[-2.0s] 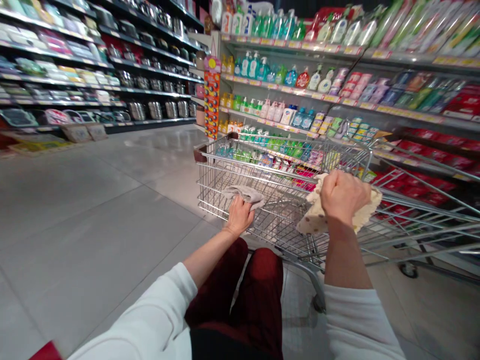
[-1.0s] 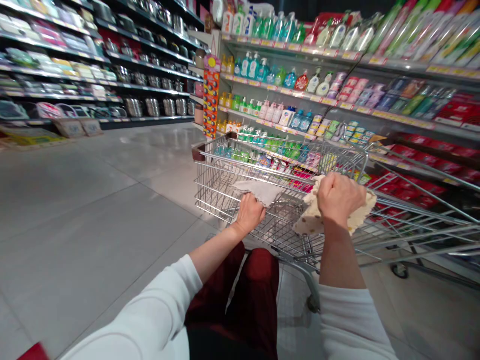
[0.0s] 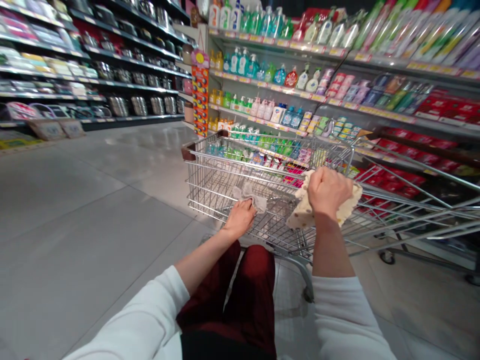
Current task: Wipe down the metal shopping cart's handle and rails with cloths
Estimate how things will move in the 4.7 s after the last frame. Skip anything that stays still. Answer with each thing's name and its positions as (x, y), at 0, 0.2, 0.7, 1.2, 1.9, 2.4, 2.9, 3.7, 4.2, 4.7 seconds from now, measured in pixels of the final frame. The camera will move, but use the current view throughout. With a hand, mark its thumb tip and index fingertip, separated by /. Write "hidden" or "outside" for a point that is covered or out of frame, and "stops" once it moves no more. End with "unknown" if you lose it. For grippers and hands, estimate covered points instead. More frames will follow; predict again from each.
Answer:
light gray cloth: (250, 198) (233, 244) (249, 184) (253, 189) (252, 190) (253, 191) (254, 190) (253, 190) (238, 185) (263, 189)
cream polka-dot cloth: (313, 204) (314, 203) (316, 201) (293, 182) (275, 200) (279, 202) (312, 189) (328, 202) (337, 204) (320, 196)
metal shopping cart: (285, 200) (281, 196) (281, 195) (273, 198) (273, 194) (275, 195) (276, 195) (278, 194) (273, 194) (280, 192)
left hand: (250, 216)/(254, 212) (247, 217)/(255, 210) (264, 157)/(261, 153) (265, 160)/(259, 164) (264, 160)/(259, 165) (265, 160)/(260, 165) (264, 160)/(260, 165) (263, 160)/(260, 164) (251, 153)/(246, 157) (276, 158)/(272, 165)
right hand: (320, 171)/(315, 182) (320, 171)/(314, 181) (315, 171)/(310, 180) (269, 191)/(266, 174) (278, 195)/(278, 182) (265, 209)/(266, 200) (294, 199)/(296, 188) (317, 209)/(313, 199) (356, 176)/(353, 185) (339, 173)/(336, 174)

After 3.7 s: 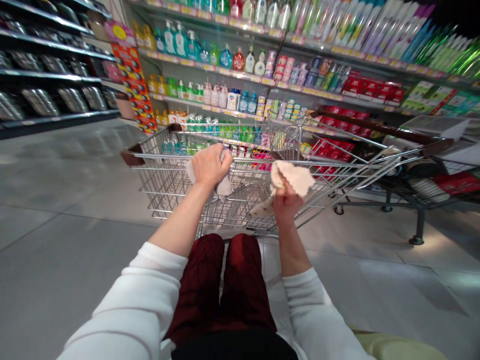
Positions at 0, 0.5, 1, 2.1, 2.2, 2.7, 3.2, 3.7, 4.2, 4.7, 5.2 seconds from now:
light gray cloth: (222, 184) (205, 182) (231, 181) (228, 181) stops
cream polka-dot cloth: (291, 179) (298, 179) (283, 175) (282, 165) (278, 174) (261, 202) (279, 187) (267, 201) (297, 192) (295, 202) (293, 203)
left hand: (225, 151)/(224, 156) (210, 146)/(207, 151) (237, 147)/(235, 155) (232, 147)/(231, 153) stops
right hand: (283, 187)/(278, 179) (308, 152)/(307, 159) (294, 152)/(293, 153) (265, 176)/(263, 169) (259, 183)/(258, 179) (255, 210)/(255, 206) (263, 196)/(263, 192) (261, 204)/(262, 202) (279, 196)/(278, 195) (284, 204)/(281, 205) unknown

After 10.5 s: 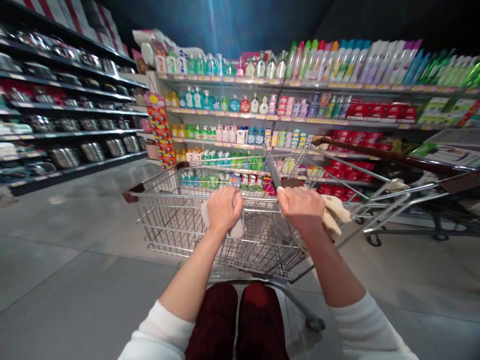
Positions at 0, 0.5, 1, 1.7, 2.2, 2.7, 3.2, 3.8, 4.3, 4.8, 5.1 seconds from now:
light gray cloth: (235, 227) (237, 224) (242, 224) (277, 232) (226, 222) (214, 211) (214, 212) (212, 213) (217, 212) (217, 213) (204, 214)
cream polka-dot cloth: (329, 212) (326, 209) (330, 211) (332, 207) (333, 206) (334, 207) (269, 188) (294, 196) (275, 193) (259, 208) (261, 209)
metal shopping cart: (259, 222) (264, 213) (271, 216) (258, 210) (258, 211) (254, 212) (247, 213) stops
left hand: (237, 194)/(238, 198) (235, 194)/(236, 198) (263, 195)/(262, 199) (287, 198)/(284, 202) (218, 191)/(219, 200) (213, 180)/(208, 184) (210, 184)/(210, 189) (207, 185)/(208, 189) (209, 185)/(209, 189) (209, 187)/(209, 189) (195, 188)/(197, 190)
right hand: (279, 190)/(287, 200) (279, 194)/(282, 199) (287, 194)/(291, 202) (295, 193)/(299, 204) (295, 192)/(299, 204) (298, 191)/(301, 203) (248, 207)/(247, 193) (278, 205)/(280, 195) (256, 204)/(252, 194) (230, 198)/(235, 199) (237, 198)/(243, 200)

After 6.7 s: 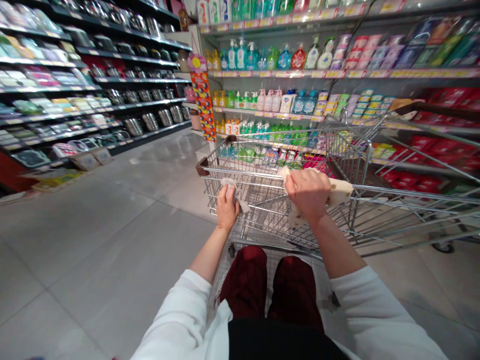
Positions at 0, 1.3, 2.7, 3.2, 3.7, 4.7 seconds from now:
light gray cloth: (233, 190) (206, 184) (236, 180) (237, 197) (239, 195) (247, 188)
left hand: (235, 201)/(234, 188) (215, 195)/(205, 182) (239, 189)/(239, 173) (239, 206)/(241, 193) (249, 205)/(256, 194) (260, 201)/(264, 188)

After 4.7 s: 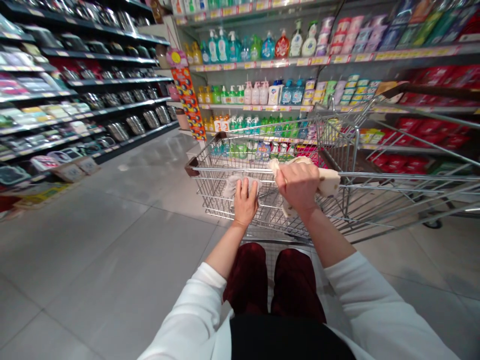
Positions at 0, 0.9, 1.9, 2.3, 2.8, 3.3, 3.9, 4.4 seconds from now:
light gray cloth: (239, 186) (251, 169) (257, 199) (273, 182) (271, 202) (289, 170) (274, 210) (260, 196)
cream polka-dot cloth: (307, 179) (308, 174) (347, 181) stops
metal shopping cart: (285, 188) (289, 188) (292, 188) (294, 187) (292, 188) (298, 186) (294, 186) (294, 186)
left hand: (253, 197)/(256, 185) (262, 177)/(262, 165) (260, 211)/(263, 200) (283, 189)/(284, 179) (273, 215)/(280, 205) (297, 191)/(302, 172) (276, 221)/(288, 213) (262, 205)/(268, 196)
right hand: (279, 172)/(281, 175) (277, 176)/(277, 170) (323, 166)/(322, 175) stops

